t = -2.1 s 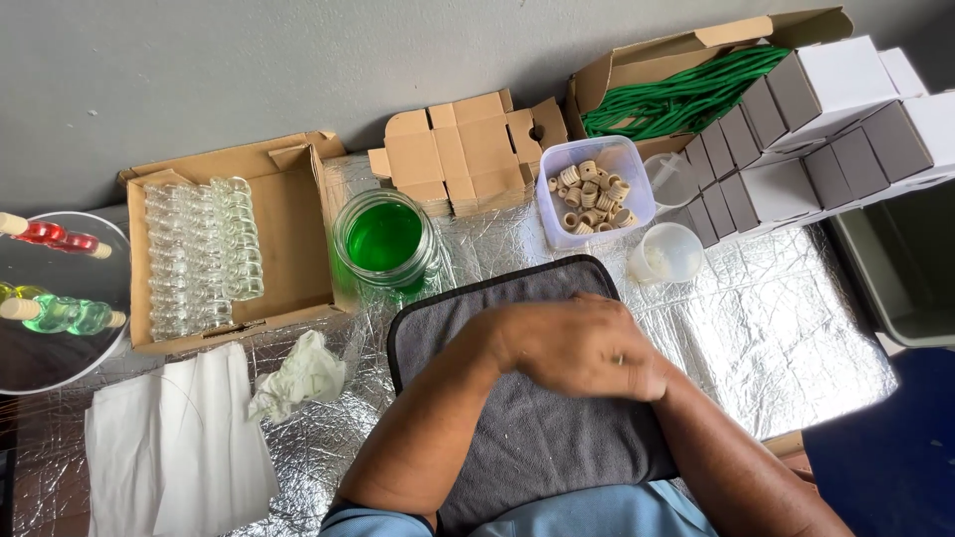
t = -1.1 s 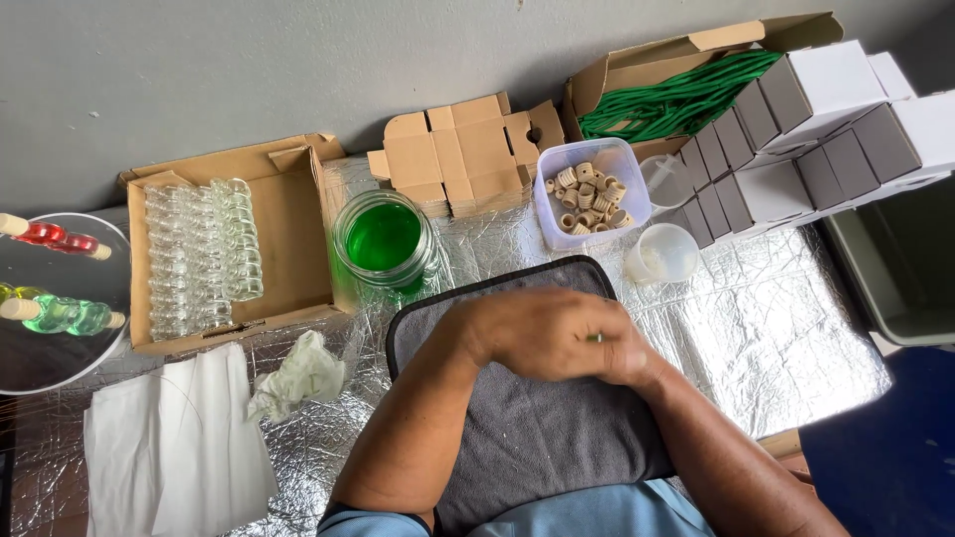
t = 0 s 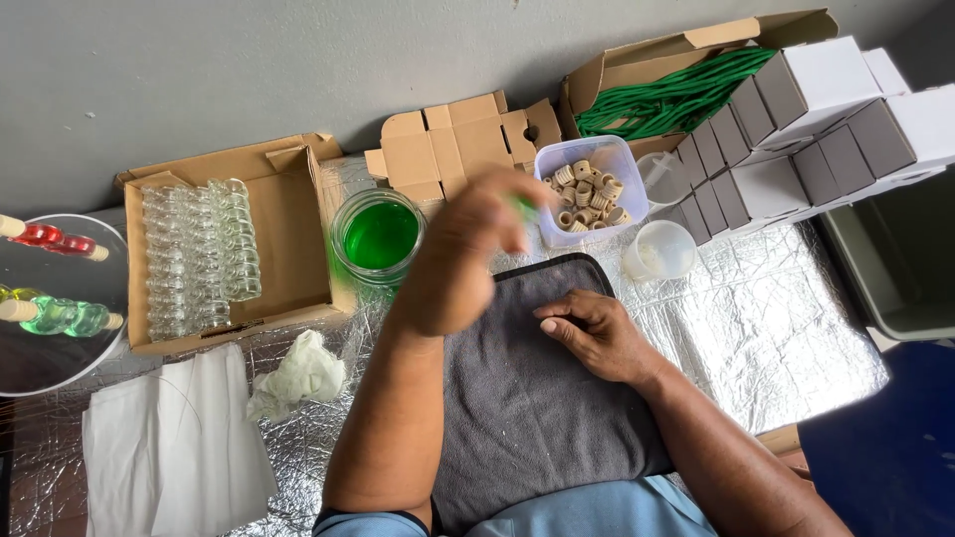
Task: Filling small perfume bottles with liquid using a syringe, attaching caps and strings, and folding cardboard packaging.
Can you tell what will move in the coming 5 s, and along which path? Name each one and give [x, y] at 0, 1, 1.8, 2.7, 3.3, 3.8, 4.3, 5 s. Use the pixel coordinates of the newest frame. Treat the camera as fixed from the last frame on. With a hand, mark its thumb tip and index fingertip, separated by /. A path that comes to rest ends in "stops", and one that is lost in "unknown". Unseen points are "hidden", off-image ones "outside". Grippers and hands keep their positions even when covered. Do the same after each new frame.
small glass bottle of green liquid: [521, 207] [432, 194] [561, 279] [551, 277] [482, 239] [415, 202] [561, 315] [458, 211]
left hand: [495, 219]/[533, 212] [397, 184]/[459, 163] [590, 288]/[590, 301] [577, 275]/[580, 302] [482, 226]/[516, 225] [390, 205]/[440, 176] [596, 316]/[595, 323] [431, 211]/[487, 194]

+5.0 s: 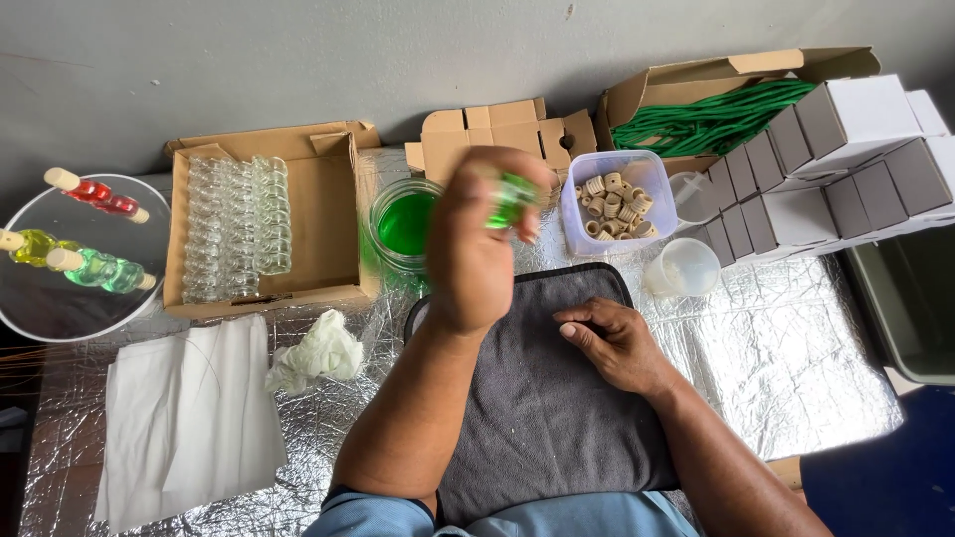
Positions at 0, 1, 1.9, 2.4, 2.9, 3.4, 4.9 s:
small glass bottle of green liquid: [509, 198] hidden hidden [478, 187] [590, 330] [417, 174] hidden
left hand: [484, 195]/[537, 185] [578, 242]/[603, 258] [570, 242]/[605, 245] [455, 179]/[512, 159] [633, 336]/[635, 347] [384, 166]/[433, 137] [546, 218]/[575, 217]

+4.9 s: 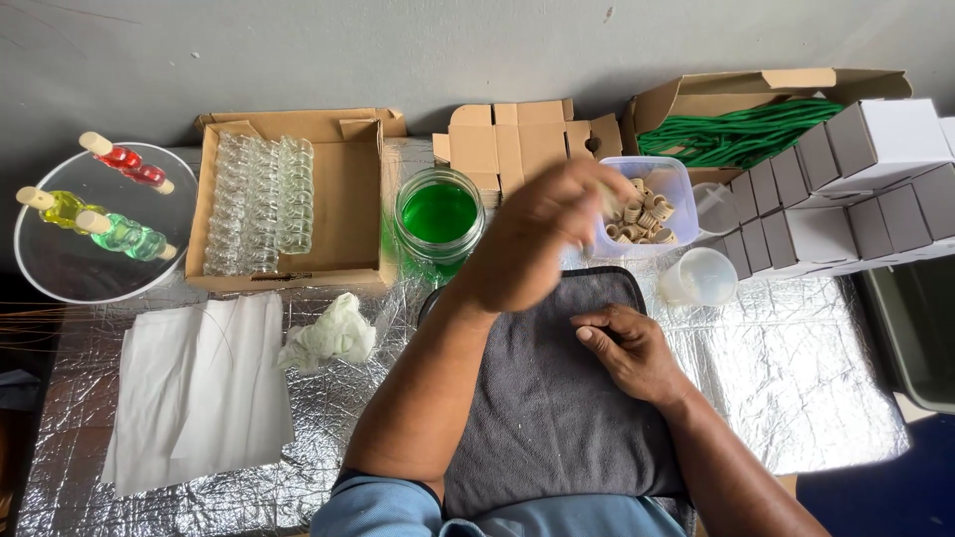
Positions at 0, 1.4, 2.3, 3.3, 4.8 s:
small glass bottle of green liquid: hidden hidden hidden [612, 333] [568, 259]
left hand: [584, 209]/[611, 212] [574, 213]/[599, 257] [610, 256]/[626, 272] [648, 336]/[652, 354] [593, 271]/[587, 262]
right hand: [581, 330]/[572, 324] [578, 330]/[567, 324] [579, 330]/[573, 323] [584, 324]/[569, 323] [696, 199]/[695, 184]

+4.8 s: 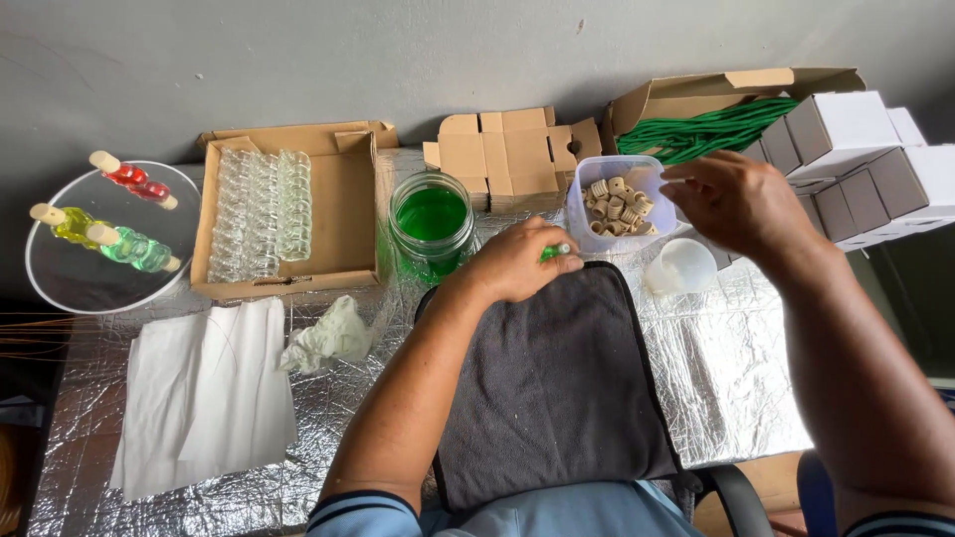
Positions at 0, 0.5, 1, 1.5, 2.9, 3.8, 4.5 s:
wooden bottle cap: hidden hidden hidden hidden [609, 188] [553, 287] [534, 295]
green string: hidden hidden hidden hidden hidden [718, 73] [655, 221]
left hand: [576, 262]/[571, 255] [564, 254]/[557, 231] [643, 209]/[639, 202] [629, 206]/[640, 204] [620, 200]/[615, 179] [563, 301]/[564, 279] [555, 299]/[543, 228]
right hand: [667, 189]/[665, 175] [666, 162]/[661, 150] [675, 149]/[668, 146] [671, 134]/[648, 118] [636, 139]/[642, 136] [714, 85]/[705, 55] [697, 190]/[672, 178]

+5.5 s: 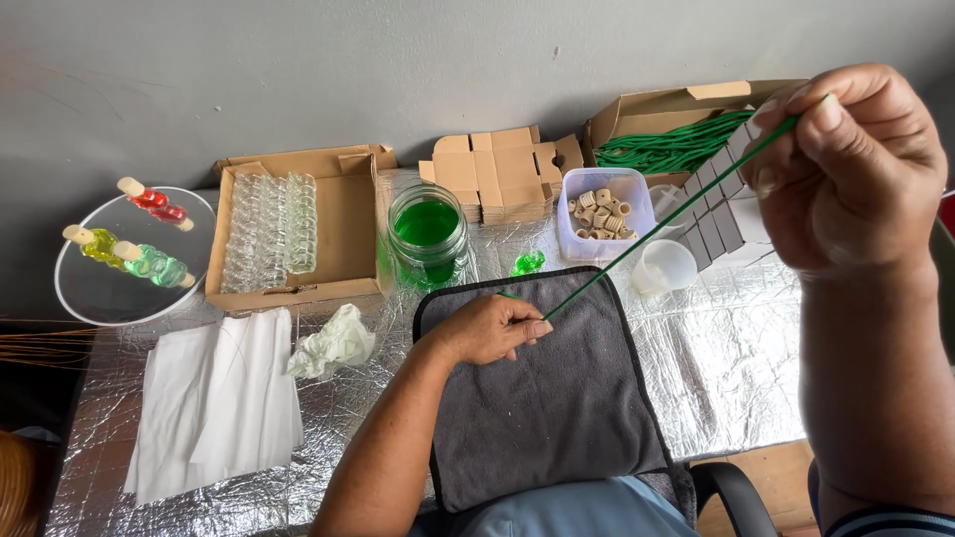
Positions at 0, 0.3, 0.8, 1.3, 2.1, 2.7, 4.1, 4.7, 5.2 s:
wooden bottle cap: hidden hidden hidden [509, 267] [515, 261] [511, 261] [523, 272] stops
green string: [666, 221] [676, 214] [673, 267] [600, 375] [581, 381] [574, 376] [578, 373] stops
left hand: [548, 328]/[534, 345] [539, 332]/[529, 347] [522, 281]/[524, 274] [511, 263]/[509, 250] [511, 265]/[516, 246] [514, 269]/[512, 247] [538, 287]/[521, 267] [525, 270]/[528, 262] [514, 266]/[519, 275]
right hand: [815, 111]/[807, 112] [844, 88]/[835, 94] [806, 189]/[798, 169] [552, 329]/[533, 327] [562, 279]/[546, 265] [536, 270]/[536, 264] [533, 275]/[524, 254] stops

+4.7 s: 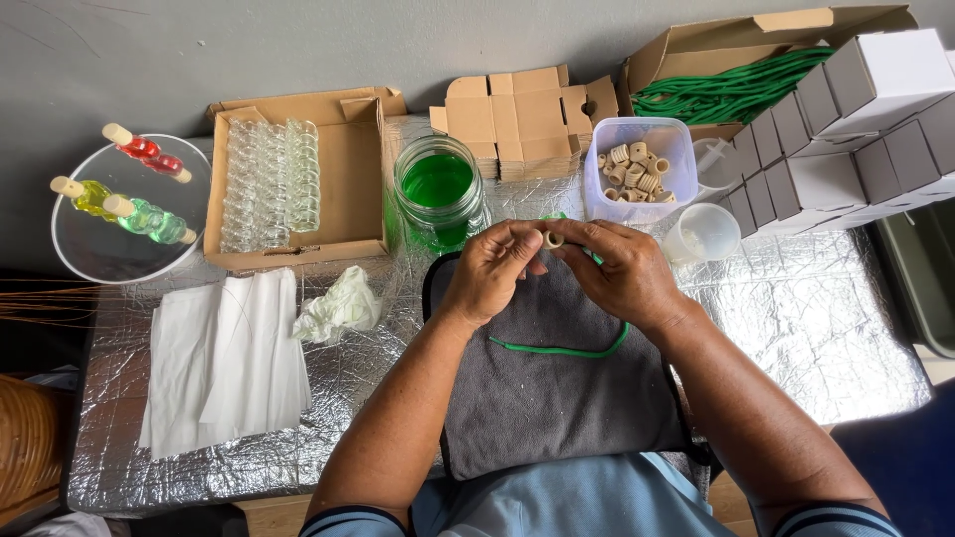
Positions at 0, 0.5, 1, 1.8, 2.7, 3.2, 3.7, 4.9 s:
wooden bottle cap: [554, 239] [547, 241] [548, 243] [550, 238] [578, 205] [610, 189] [641, 163] [694, 117]
green string: [603, 354] [605, 353] [603, 352] [603, 350] [614, 300] [625, 249] [665, 203] [720, 142]
left hand: [544, 235]/[548, 225] [531, 230]/[538, 240] [525, 228]/[532, 235] [530, 227]/[536, 242] [524, 220]/[525, 239] [520, 219]/[523, 236] [515, 216]/[516, 236] [532, 235]/[528, 254]
right hand: [554, 243]/[544, 221] [552, 248]/[542, 224] [541, 253]/[538, 228] [540, 245]/[529, 218] [577, 209]/[562, 195] [612, 186]/[596, 172] [642, 162]/[628, 149] [696, 112]/[672, 102]

